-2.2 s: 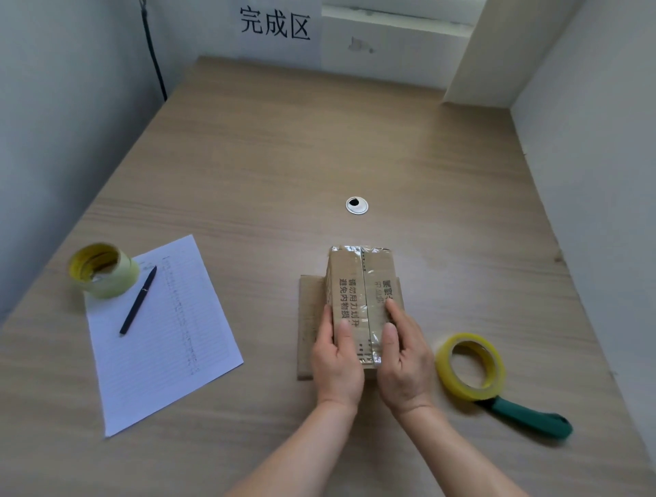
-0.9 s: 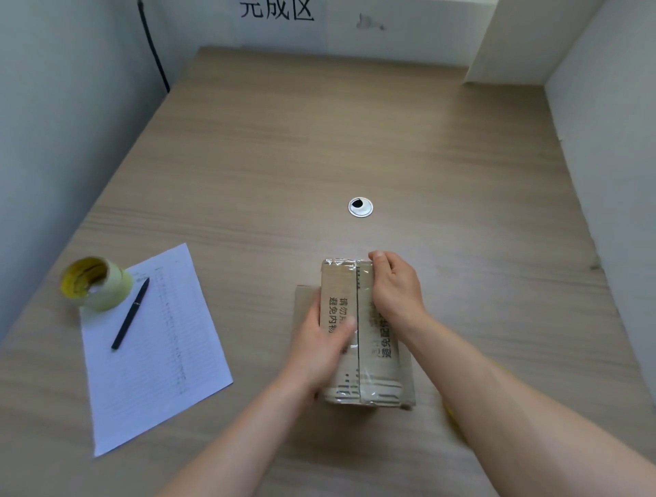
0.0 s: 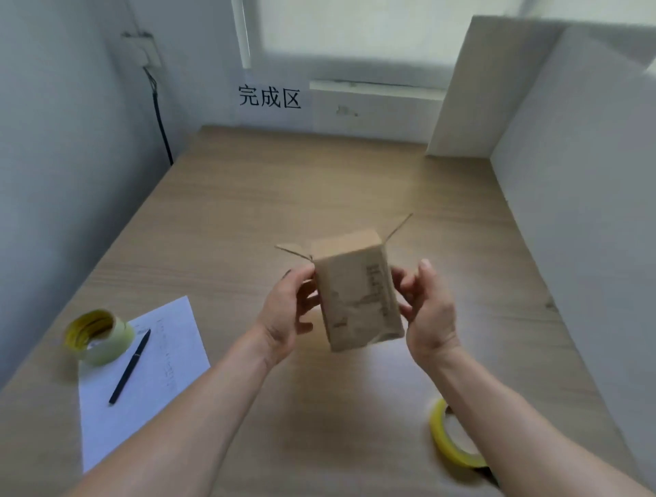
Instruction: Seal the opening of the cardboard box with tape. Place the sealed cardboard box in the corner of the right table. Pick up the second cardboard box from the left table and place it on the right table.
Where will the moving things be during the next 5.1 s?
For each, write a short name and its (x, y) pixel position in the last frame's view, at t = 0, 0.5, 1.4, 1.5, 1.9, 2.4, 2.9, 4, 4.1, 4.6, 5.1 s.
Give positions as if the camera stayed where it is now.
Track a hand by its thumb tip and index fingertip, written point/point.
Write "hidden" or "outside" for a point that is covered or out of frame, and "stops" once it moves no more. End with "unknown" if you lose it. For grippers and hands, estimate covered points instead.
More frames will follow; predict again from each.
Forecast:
small cardboard box with handwritten label: (356, 290) (380, 299) (536, 241) stops
left hand: (323, 271)/(332, 278) (358, 304)/(354, 294) (510, 232)/(485, 229) (493, 239)/(472, 234) (333, 311)/(325, 288) outside unknown
right hand: (421, 262)/(404, 288) (417, 311)/(413, 311) (574, 261)/(564, 273) (567, 274)/(558, 288) (375, 299)/(375, 278) outside unknown

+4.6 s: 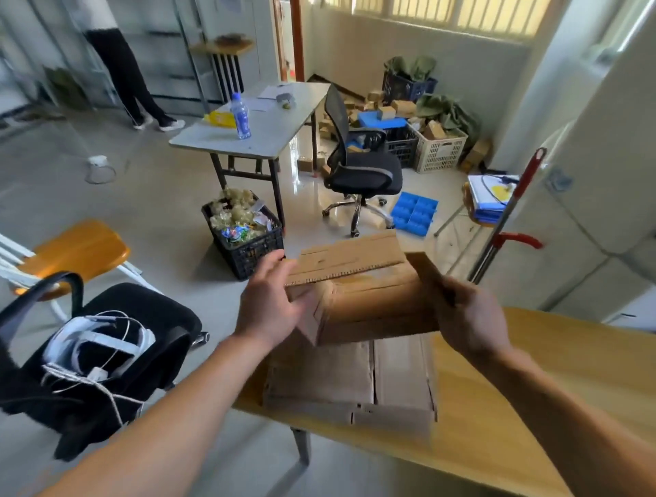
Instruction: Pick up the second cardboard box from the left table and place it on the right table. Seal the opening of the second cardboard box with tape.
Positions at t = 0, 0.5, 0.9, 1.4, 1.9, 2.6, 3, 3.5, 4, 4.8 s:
cardboard box with narrow white label: (364, 290) (390, 308) (467, 302) outside outside outside outside outside outside outside
left hand: (311, 293)/(295, 265) (349, 269)/(338, 276) (495, 261)/(489, 271) outside outside outside outside outside outside unknown
right hand: (428, 285)/(421, 284) (479, 304)/(475, 314) outside outside unknown

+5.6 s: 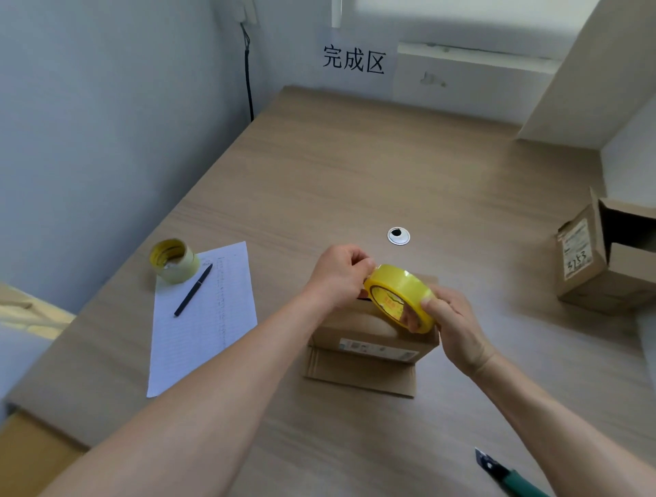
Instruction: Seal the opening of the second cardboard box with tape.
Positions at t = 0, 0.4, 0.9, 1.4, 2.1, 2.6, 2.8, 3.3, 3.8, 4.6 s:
cardboard box with narrow white label: (369, 335) (367, 326) (359, 331) (366, 329) (376, 321) (370, 320) (377, 319) (376, 323) (375, 316) (380, 314)
narrow yellow tape roll: (401, 299) (374, 274) (352, 281) (352, 280) (470, 322) (472, 341) (478, 350) (396, 427) (384, 418) (361, 435)
left hand: (368, 262)/(371, 272) (314, 268)/(320, 276) (299, 290)/(301, 298) (315, 277)/(317, 263) (320, 274)/(324, 259) (447, 346)/(412, 282) (420, 334)/(411, 282) (397, 264)/(400, 241) (417, 449)/(372, 405) (372, 389)/(370, 399)
right hand: (415, 301)/(405, 317) (392, 283)/(398, 279) (376, 288)/(379, 271) (368, 288)/(376, 278) (441, 299)/(466, 302) (435, 314)/(431, 282) (440, 321)/(437, 291) (397, 346)/(419, 337) (392, 342)/(397, 299) (463, 404)/(472, 361)

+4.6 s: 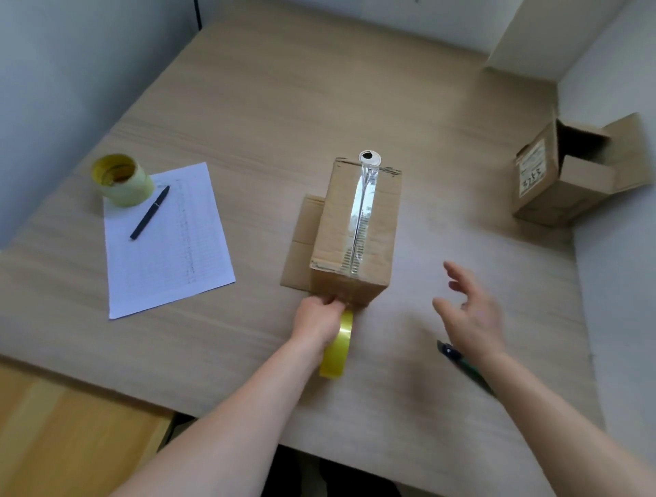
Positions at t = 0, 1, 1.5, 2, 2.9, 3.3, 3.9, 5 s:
cardboard box with narrow white label: (354, 231) (354, 231) (354, 231) (354, 231) (363, 213) (373, 198) stops
narrow yellow tape roll: (337, 342) (340, 345) (338, 358) (379, 331) (433, 311) (405, 289) (444, 267) (414, 257)
green utility knife: (466, 368) (367, 299) (460, 343) (483, 361) stops
left hand: (349, 296)/(346, 307) (352, 299)/(353, 313) (355, 311)/(358, 323) (386, 307)/(401, 296) (358, 270)/(374, 219) (400, 265)/(394, 258) (352, 229)/(353, 234) (335, 222)/(352, 208)
right hand: (432, 300)/(442, 263) (370, 304)/(370, 300) (439, 332)/(437, 329) (383, 317)/(381, 294) (431, 279)/(431, 285) (392, 268)/(390, 273) (422, 256)/(431, 218) (397, 246)/(400, 213)

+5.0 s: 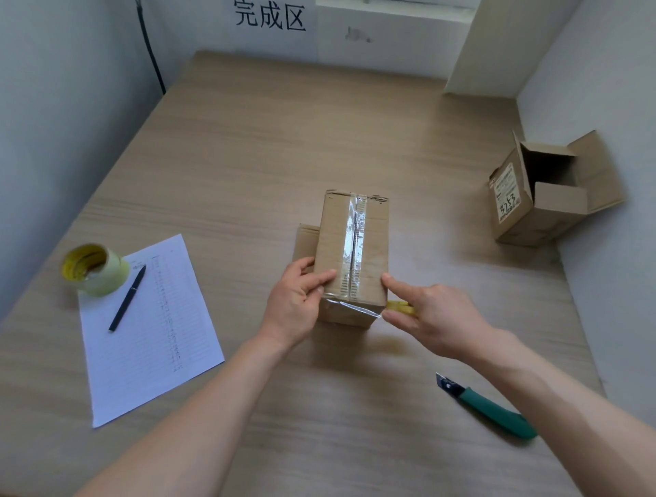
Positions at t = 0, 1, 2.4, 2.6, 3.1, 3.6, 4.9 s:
narrow yellow tape roll: (403, 308) (398, 294) (428, 312) (448, 315) (468, 265) (463, 277) (459, 266)
left hand: (317, 288)/(332, 271) (324, 305)/(326, 275) (382, 302)/(400, 263) (383, 305)/(413, 246) (404, 282)/(418, 257) (412, 288)/(409, 267) (416, 274)/(410, 262)
right hand: (383, 307)/(381, 269) (387, 307)/(379, 277) (413, 340)/(400, 291) (434, 335)/(434, 329) (419, 283)/(429, 269) (432, 304)/(443, 274) (448, 326)/(468, 299)

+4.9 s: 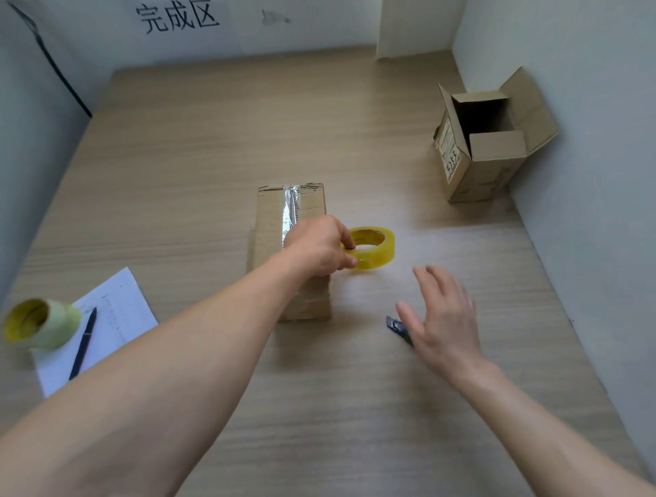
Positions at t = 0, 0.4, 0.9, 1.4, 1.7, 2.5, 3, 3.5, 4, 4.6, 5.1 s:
cardboard box with narrow white label: (292, 250) (294, 249) (290, 251) (289, 250) (295, 249) (252, 262) (264, 252) (297, 250) (282, 248) stops
narrow yellow tape roll: (368, 248) (360, 268) (376, 288) (439, 314) (418, 326) (342, 336) (342, 336) (430, 341) (366, 328) (249, 371) (236, 388)
left hand: (359, 258)/(351, 246) (355, 266)/(353, 254) (344, 262)/(333, 251) (329, 288)/(326, 258) (314, 275)/(276, 231) (301, 272)/(283, 241) (285, 287)/(266, 250) (306, 298)/(298, 245) (364, 283)/(366, 258) (327, 294)/(335, 284) (314, 316)/(320, 314)
right hand: (399, 303)/(416, 272) (355, 278)/(350, 243) (373, 265)/(394, 274) (428, 333)/(430, 322) (409, 331)/(426, 319) (316, 229)/(338, 187) (313, 295)/(303, 277) (462, 364)/(452, 352) (424, 320)/(411, 319) (373, 332)/(368, 328) (372, 341)/(365, 341)

